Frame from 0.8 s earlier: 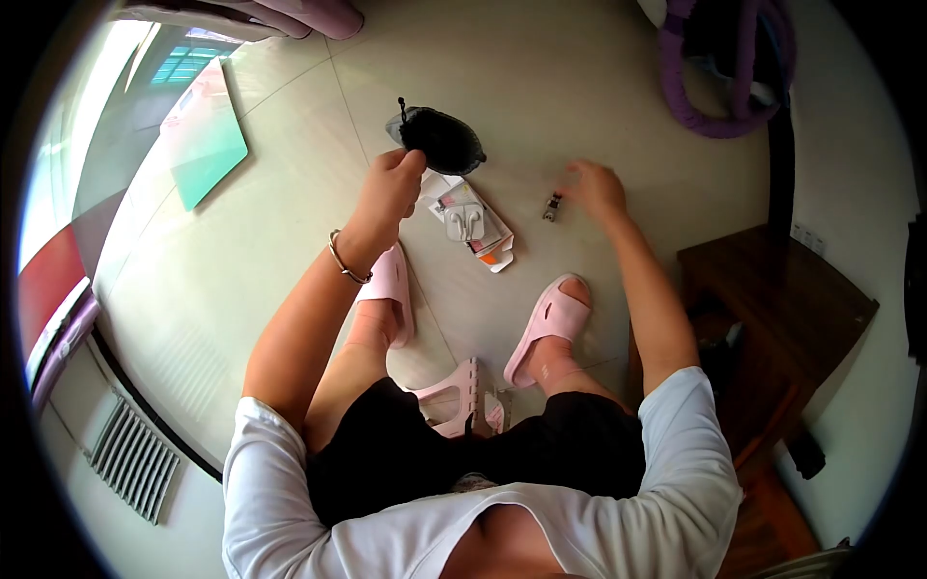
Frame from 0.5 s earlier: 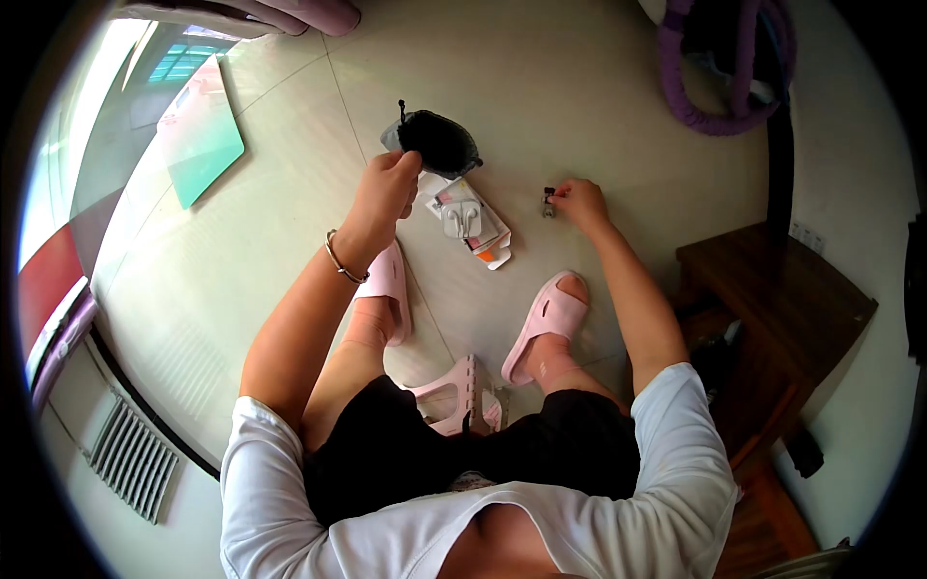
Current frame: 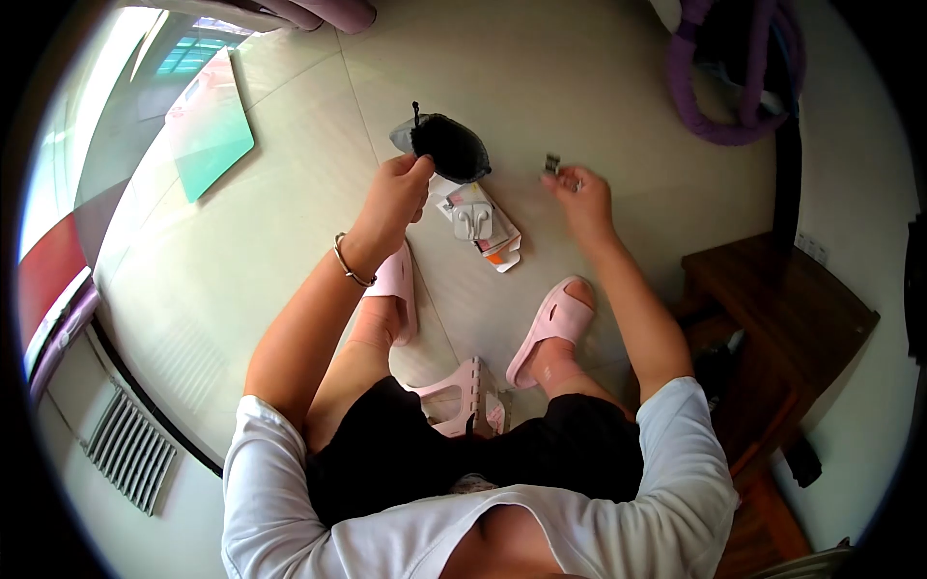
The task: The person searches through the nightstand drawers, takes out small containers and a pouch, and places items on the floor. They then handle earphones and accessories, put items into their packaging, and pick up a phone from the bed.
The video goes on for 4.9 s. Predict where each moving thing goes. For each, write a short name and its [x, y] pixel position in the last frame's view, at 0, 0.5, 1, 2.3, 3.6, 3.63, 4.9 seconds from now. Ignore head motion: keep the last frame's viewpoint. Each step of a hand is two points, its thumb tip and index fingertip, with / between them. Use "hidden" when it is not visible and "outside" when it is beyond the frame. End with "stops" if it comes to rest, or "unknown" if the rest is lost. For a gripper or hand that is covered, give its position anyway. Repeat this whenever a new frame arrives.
gray drawstring pouch: [442, 146] [453, 136] [504, 116] [335, 166] [436, 67] [457, 61] hidden
white earphone case with flattened packaging: [477, 223] [477, 223] [477, 223] [474, 219] [574, 97] [591, 100] hidden
left hand: [433, 159]/[420, 178] [436, 151]/[418, 175] [391, 131]/[423, 205] [350, 171]/[353, 200] [475, 80]/[486, 122] [505, 84]/[510, 120] unknown
right hand: [547, 181]/[555, 175] [477, 198]/[483, 170] [482, 146]/[490, 140] [473, 232]/[504, 215] [627, 93]/[606, 78] [653, 100]/[629, 82] unknown

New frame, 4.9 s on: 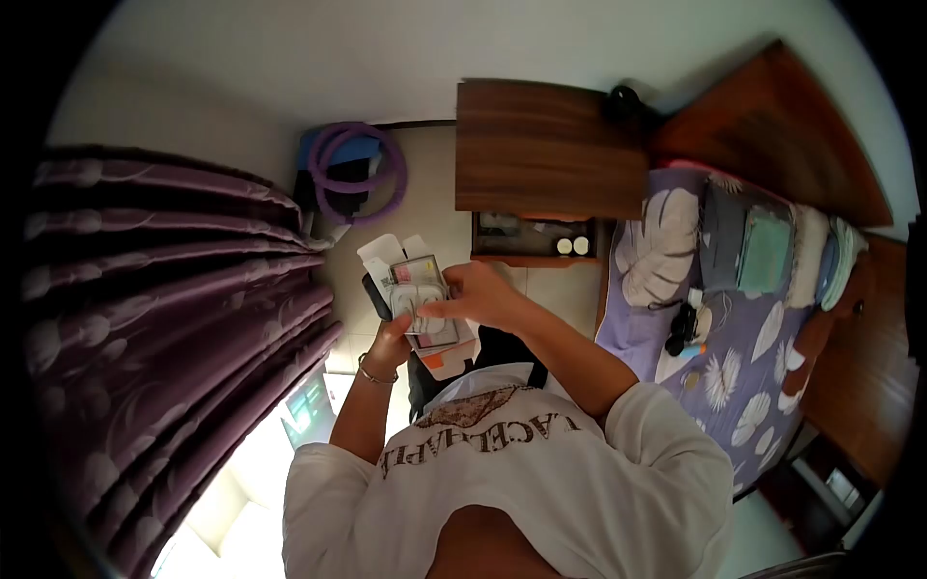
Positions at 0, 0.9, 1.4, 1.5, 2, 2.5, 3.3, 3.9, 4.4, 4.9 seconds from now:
gray drawstring pouch: [375, 295] [437, 439] [578, 487] [601, 496] hidden hidden hidden hidden hidden hidden
white earphone case with flattened packaging: [420, 305] [466, 463] [583, 504] [602, 510] [679, 517] [676, 479] [665, 474] [689, 506] [689, 524] [687, 521]
black smartphone: hidden [640, 448] [640, 448] [640, 448] [640, 448] [640, 448] [626, 478] [583, 564] [585, 573] [594, 565]
left hand: [409, 314]/[431, 288] [454, 458]/[487, 434] [580, 505]/[592, 485] [604, 511]/[610, 491] [684, 518]/[686, 505] [679, 477]/[677, 468] [668, 471]/[665, 464] [695, 513]/[695, 498] [697, 531]/[698, 515] [699, 528]/[699, 512]
right hand: [428, 313]/[446, 295] [489, 470]/[505, 454] [588, 511]/[610, 496] [608, 515]/[626, 501] [667, 515]/[668, 509] [640, 468]/[631, 471] [630, 484]/[624, 488] [589, 578]/[589, 565] outside/[588, 577] [603, 574]/[596, 563]

